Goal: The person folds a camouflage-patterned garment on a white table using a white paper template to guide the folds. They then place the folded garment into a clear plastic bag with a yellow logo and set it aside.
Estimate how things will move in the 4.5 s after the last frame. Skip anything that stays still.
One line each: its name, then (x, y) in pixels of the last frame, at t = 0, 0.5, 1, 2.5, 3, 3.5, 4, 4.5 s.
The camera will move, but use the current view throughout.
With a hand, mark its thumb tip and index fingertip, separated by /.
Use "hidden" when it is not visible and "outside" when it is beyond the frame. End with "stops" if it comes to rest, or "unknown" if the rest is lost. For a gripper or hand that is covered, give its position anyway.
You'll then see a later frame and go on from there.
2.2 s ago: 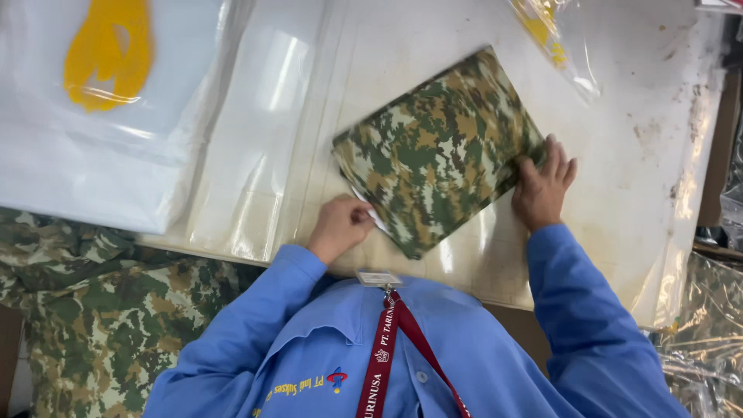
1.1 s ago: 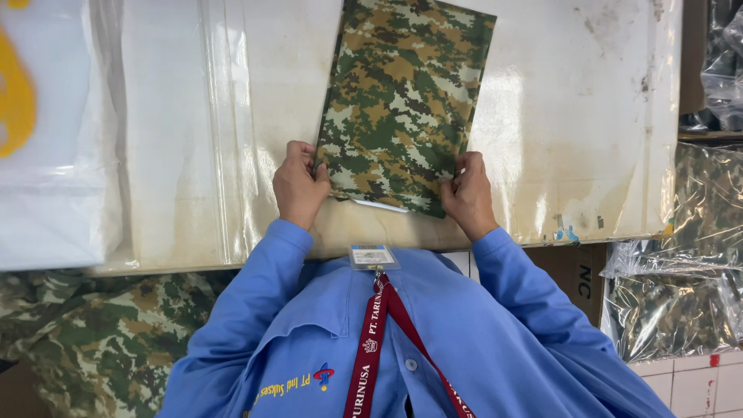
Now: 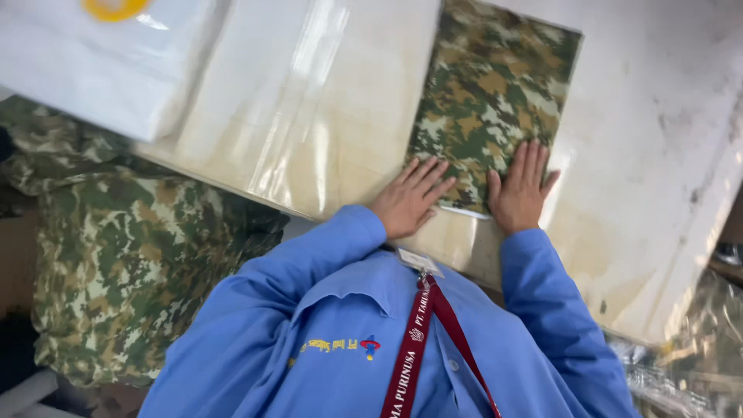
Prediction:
clear plastic bag with yellow logo: (99, 52) (99, 52) outside (413, 71) (459, 98) (459, 111) (466, 108) (478, 109)
left hand: (435, 218)/(454, 185) (223, 77)/(223, 69) (180, 27)/(158, 18) (435, 159)/(453, 137) (496, 171)/(501, 147) (496, 157)/(488, 164) (506, 166)/(505, 168) (511, 167)/(505, 168)
right hand: (496, 177)/(528, 150) (364, 141)/(371, 110) (302, 142)/(303, 102) (505, 96)/(500, 93) (521, 179)/(516, 178) (515, 181)/(515, 195) (520, 186)/(523, 192) (518, 176)/(508, 192)

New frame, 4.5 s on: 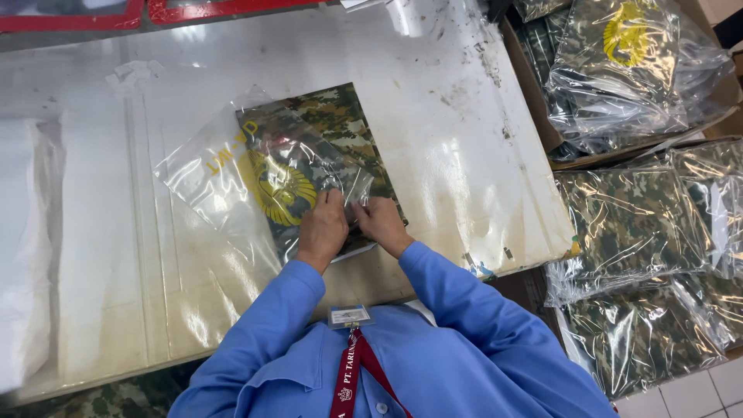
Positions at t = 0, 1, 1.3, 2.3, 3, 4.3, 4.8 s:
folded camouflage garment: (323, 172) (323, 172) (323, 172) (323, 172) (323, 172) (355, 178) (352, 190)
clear plastic bag with yellow logo: (269, 192) (277, 201) (278, 205) (284, 152) (268, 110) (279, 63) (278, 67)
left hand: (339, 208)/(339, 211) (361, 207)/(351, 210) (353, 214)/(352, 212) (340, 233)/(332, 222) (287, 197)/(245, 178) (311, 168)/(319, 155) (351, 121)/(351, 80)
right hand: (355, 208)/(359, 223) (365, 204)/(364, 220) (373, 211)/(381, 224) (323, 193)/(317, 163) (326, 214)/(322, 177) (341, 147)/(345, 107) (399, 126)/(404, 127)

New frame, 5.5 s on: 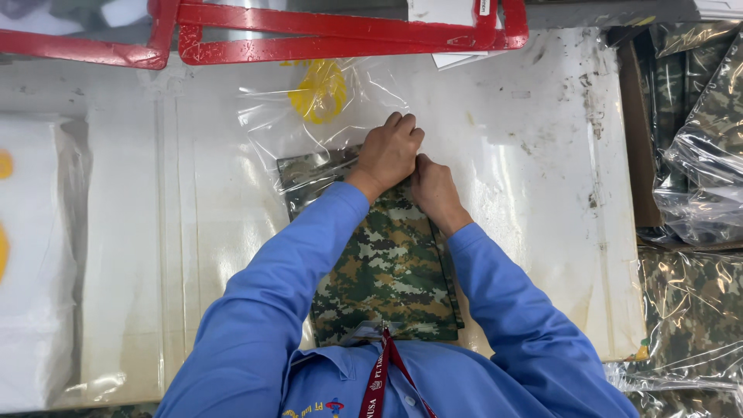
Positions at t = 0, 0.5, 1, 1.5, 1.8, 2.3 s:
clear plastic bag with yellow logo: (331, 116) (334, 122) (350, 133) (375, 262) (370, 289) (411, 303)
left hand: (413, 149)/(411, 152) (414, 178)/(413, 184) (282, 220)/(284, 222) (312, 378)/(311, 383) (318, 416)/outside (372, 404)/(376, 358)
right hand: (417, 172)/(417, 181) (421, 178)/(428, 174) (438, 212)/(439, 207) (461, 369)/(460, 365) (450, 415)/outside (475, 400)/(497, 384)

